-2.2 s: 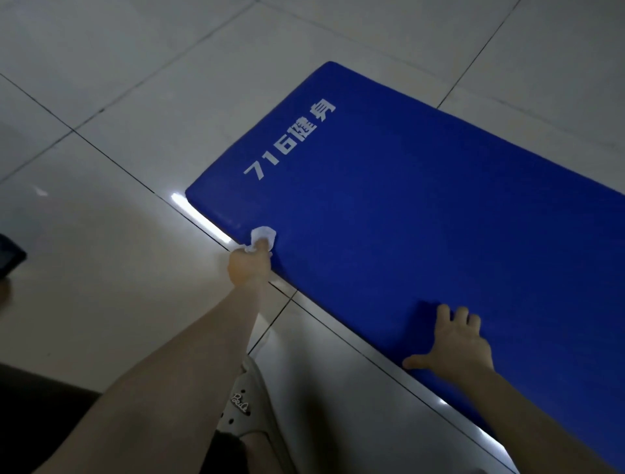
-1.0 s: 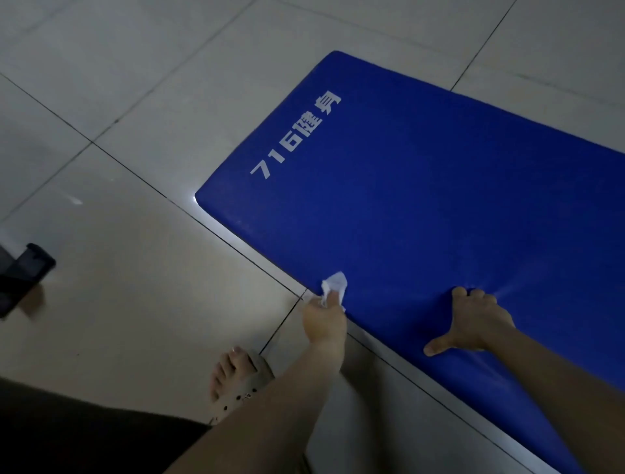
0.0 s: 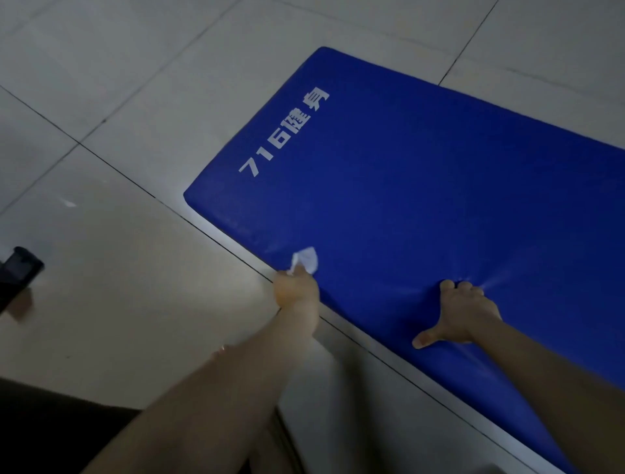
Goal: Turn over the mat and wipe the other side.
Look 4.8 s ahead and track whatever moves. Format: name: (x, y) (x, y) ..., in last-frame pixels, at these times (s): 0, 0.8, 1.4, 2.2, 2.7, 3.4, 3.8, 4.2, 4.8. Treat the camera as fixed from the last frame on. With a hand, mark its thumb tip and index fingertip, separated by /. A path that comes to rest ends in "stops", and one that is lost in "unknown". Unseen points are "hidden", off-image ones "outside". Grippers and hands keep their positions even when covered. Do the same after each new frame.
blue exercise mat: (490, 244) (490, 244) (490, 244) (490, 244) (524, 251) (474, 216) (478, 224) (481, 219) (481, 219)
white wet wipe: (305, 261) (316, 274) (385, 324) (410, 342) (416, 301) (299, 242) (320, 264) (320, 264) (298, 251)
left hand: (296, 260)/(297, 270) (306, 273)/(308, 280) (378, 320)/(384, 332) (411, 335)/(412, 357) (414, 299)/(407, 305) (299, 238)/(292, 251) (323, 255)/(295, 263) (321, 260)/(314, 269) (295, 247)/(296, 253)
right hand: (408, 346)/(445, 286) (410, 346)/(447, 286) (410, 345)/(445, 286) (421, 336)/(450, 297) (516, 394)/(534, 337) (388, 333)/(409, 299) (429, 359)/(472, 337) stops

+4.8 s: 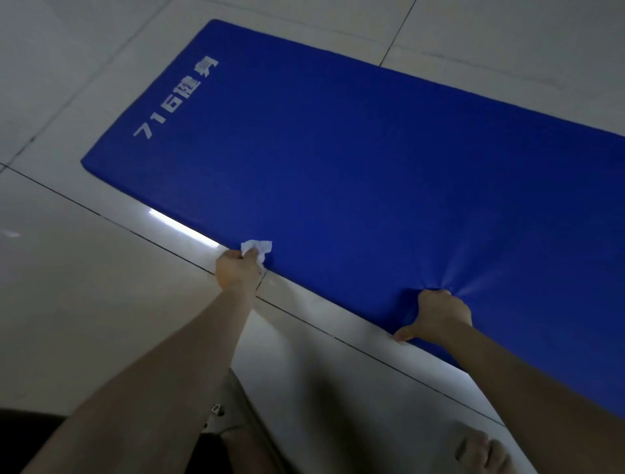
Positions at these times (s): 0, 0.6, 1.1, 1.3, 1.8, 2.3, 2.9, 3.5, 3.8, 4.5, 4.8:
blue exercise mat: (420, 199) (420, 199) (420, 199) (420, 199) (420, 199) (420, 199) (420, 199) (420, 199) (419, 208) (412, 186) (358, 180)
white wet wipe: (257, 251) (283, 255) (354, 301) (333, 287) (341, 286) (283, 251) (329, 278) (394, 316) (340, 295) (327, 251) (256, 238)
left hand: (253, 247)/(255, 254) (279, 251)/(277, 259) (357, 300)/(351, 307) (334, 285)/(324, 287) (339, 293)/(334, 289) (281, 253)/(276, 251) (327, 279)/(322, 271) (389, 318)/(385, 316) (339, 288)/(328, 292) (310, 246)/(306, 256) (244, 230)/(246, 242)
right hand: (392, 338)/(424, 310) (393, 339)/(426, 312) (392, 337)/(424, 310) (392, 338)/(425, 313) (391, 339)/(423, 312) (393, 339)/(426, 313) (393, 338)/(427, 312) (400, 334)/(428, 311) (447, 358)/(478, 322) (446, 339)/(462, 289) (372, 316)/(378, 276)

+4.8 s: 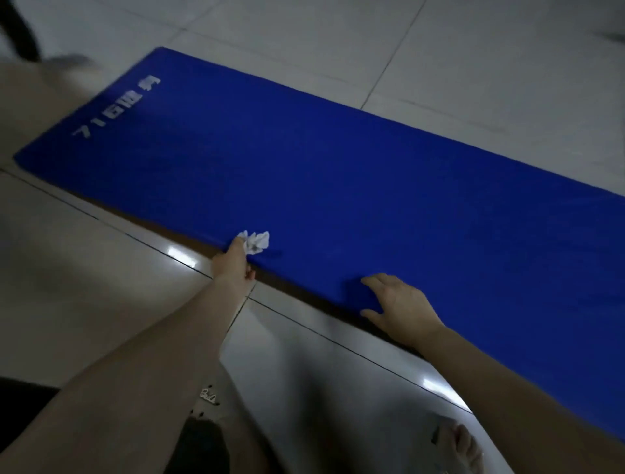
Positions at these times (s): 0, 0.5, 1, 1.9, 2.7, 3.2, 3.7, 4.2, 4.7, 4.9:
blue exercise mat: (347, 195) (350, 192) (368, 180) stops
white wet wipe: (254, 242) (250, 254) (269, 257) (266, 257) (272, 249) (311, 268) (337, 277) (309, 267) (333, 282) (324, 282)
left hand: (245, 234)/(244, 246) (247, 247)/(221, 252) (270, 253)/(263, 256) (268, 252)/(262, 258) (272, 249)/(260, 247) (312, 261)/(296, 257) (340, 276)/(328, 281) (300, 259)/(292, 265) (329, 271)/(333, 277) (316, 280)/(312, 268)
right hand: (359, 311)/(363, 277) (388, 333)/(418, 295) (386, 330)/(414, 306) (388, 324)/(415, 302) (389, 324)/(413, 304) (387, 323)/(412, 303) (385, 323)/(413, 303) (384, 318)/(416, 304) (334, 294)/(342, 285) (333, 290)/(335, 284)

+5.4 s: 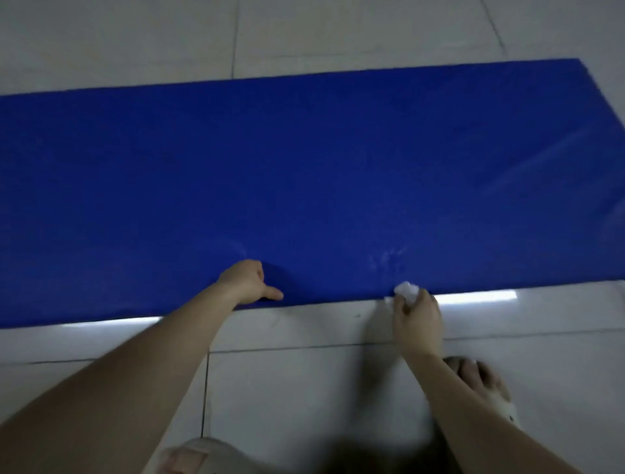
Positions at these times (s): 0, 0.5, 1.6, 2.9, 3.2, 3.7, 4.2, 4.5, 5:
white wet wipe: (406, 293) (274, 281) (392, 278) (286, 290) (419, 280) (282, 281) (411, 273) (300, 278) (377, 275)
right hand: (401, 293)/(407, 299) (279, 297)/(270, 281) (392, 273)/(404, 280) (291, 284)/(299, 291) (416, 276)/(433, 283) (283, 296)/(282, 297) (414, 269)/(425, 283) (306, 284)/(304, 288) (386, 273)/(391, 280)

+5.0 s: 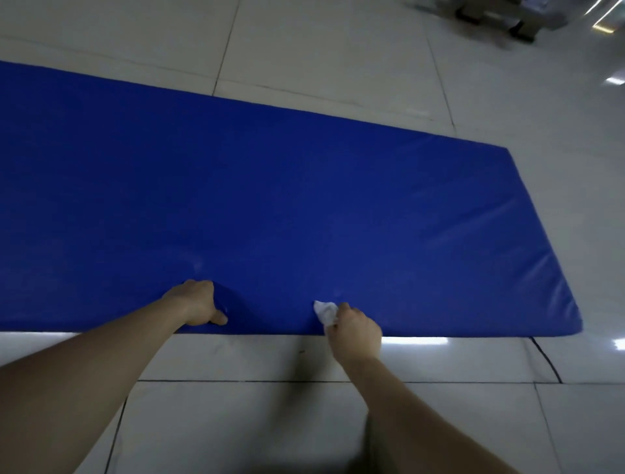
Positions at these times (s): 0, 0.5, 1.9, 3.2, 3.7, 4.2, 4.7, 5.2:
blue exercise mat: (205, 203) (227, 205) (154, 210) (135, 212) stops
white wet wipe: (326, 313) (345, 313) (334, 311) (245, 331) (363, 328) (306, 330) (292, 329) (399, 354)
left hand: (230, 319)/(212, 306) (317, 329)/(304, 308) (252, 329)/(245, 318) (243, 337)/(216, 330) stops
right hand: (334, 312)/(338, 320) (344, 320)/(357, 318) (346, 308)/(351, 316) (248, 344)/(249, 323) (363, 331)/(369, 327) (317, 333)/(320, 330) (292, 329)/(305, 312) (404, 355)/(408, 357)

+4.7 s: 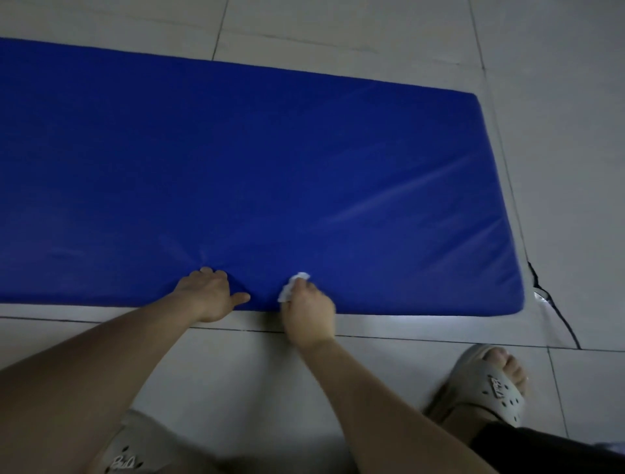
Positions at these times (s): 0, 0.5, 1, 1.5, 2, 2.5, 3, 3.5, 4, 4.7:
blue exercise mat: (135, 168) (135, 168) (135, 168) (135, 168) (135, 168) (135, 168) (135, 168) (135, 168) (115, 167) (160, 164)
white wet wipe: (293, 285) (403, 314) (255, 282) (387, 286) (433, 285) (360, 290) (426, 287) (448, 287) (381, 285) (423, 276)
left hand: (248, 291)/(220, 282) (249, 289)/(223, 282) (246, 291)/(221, 285) (249, 289)/(223, 284) (317, 312)/(301, 278) (318, 308)/(304, 274) (318, 307)/(304, 273) (313, 306)/(303, 281) (231, 293)/(233, 297) (306, 293)/(283, 272)
right hand: (292, 285)/(307, 269) (408, 315)/(413, 318) (255, 294)/(259, 276) (385, 288)/(397, 278) (434, 295)/(441, 291) (360, 294)/(367, 285) (420, 288)/(436, 276) (456, 289)/(464, 294) (383, 287)/(391, 294) (421, 285)/(426, 291)

